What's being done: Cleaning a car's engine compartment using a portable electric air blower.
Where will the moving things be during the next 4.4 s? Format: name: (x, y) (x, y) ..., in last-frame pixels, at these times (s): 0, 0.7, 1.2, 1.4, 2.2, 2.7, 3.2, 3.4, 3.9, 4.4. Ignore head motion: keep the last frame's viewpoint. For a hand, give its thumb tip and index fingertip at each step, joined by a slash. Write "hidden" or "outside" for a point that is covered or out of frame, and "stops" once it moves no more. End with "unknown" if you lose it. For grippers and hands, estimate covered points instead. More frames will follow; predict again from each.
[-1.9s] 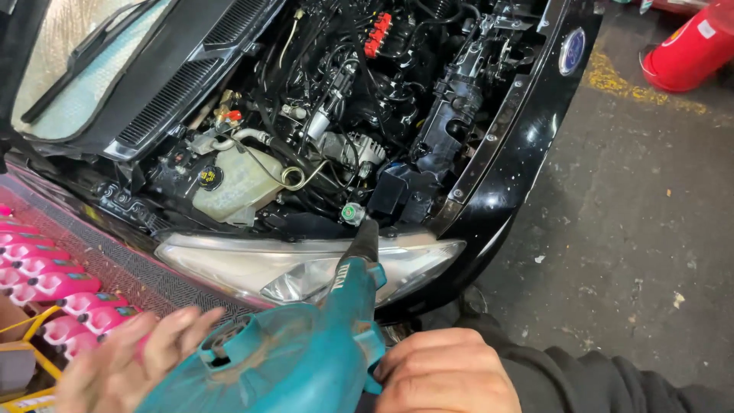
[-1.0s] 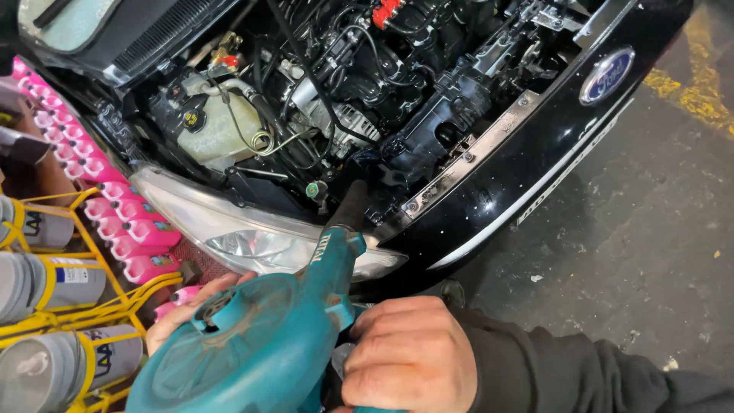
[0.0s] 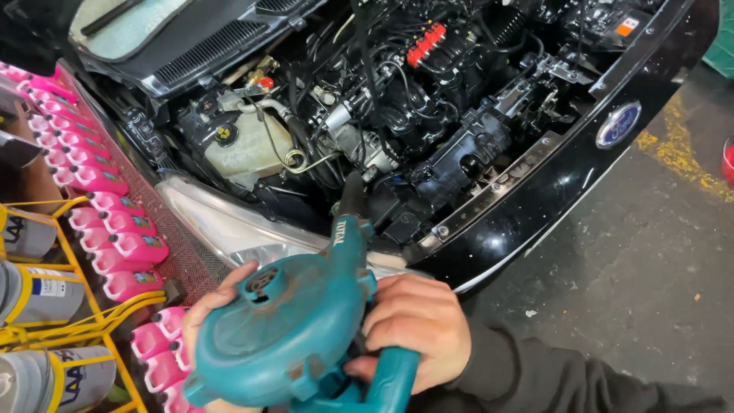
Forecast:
teal electric air blower: (300, 321) (403, 274) (354, 258) (306, 259) (152, 236) (105, 230) (97, 229) (104, 231) (114, 229) (107, 237)
left hand: (252, 330)/(227, 296) (264, 277)/(261, 224) (261, 185)/(238, 145) (218, 177)/(188, 144) (107, 230)/(114, 185) (56, 257)/(92, 191) (33, 249)/(83, 184) (50, 248)/(96, 189) (74, 244)/(110, 195) (54, 262)/(120, 207)
right hand: (347, 366)/(370, 346) (452, 210)/(437, 186) (376, 212)/(384, 176) (307, 197)/(314, 163) (176, 205)/(176, 166) (139, 194)/(140, 153) (129, 192)/(125, 152) (130, 192)/(128, 152) (135, 190)/(130, 151) (121, 212)/(118, 190)

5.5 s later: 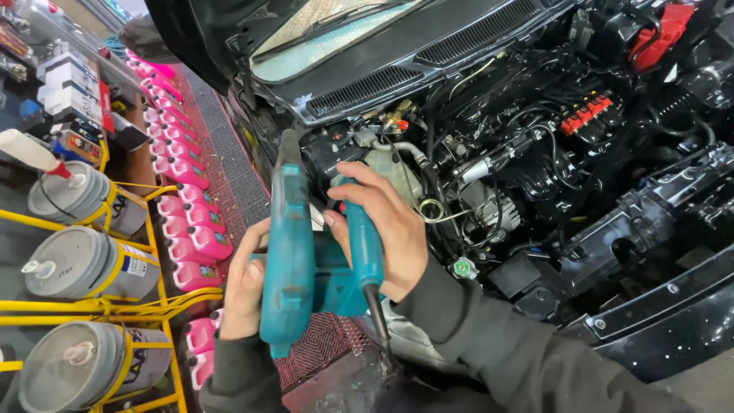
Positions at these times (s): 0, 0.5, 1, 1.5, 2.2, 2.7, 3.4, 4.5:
teal electric air blower: (304, 262) (230, 215) (189, 210) (192, 211) (270, 155) (320, 137) (276, 141) (325, 129)
left hand: (258, 269)/(282, 217) (189, 202)/(223, 175) (138, 200)/(194, 181) (146, 196)/(201, 189) (231, 131)/(284, 138) (283, 115)/(326, 120) (238, 123)/(285, 131) (294, 111)/(335, 124)
right hand: (328, 222)/(334, 196) (262, 178)/(267, 163) (217, 200)/(221, 186) (222, 211)/(227, 200) (296, 161)/(299, 147) (346, 138)/(355, 117) (307, 141)/(312, 120) (351, 125)/(360, 107)

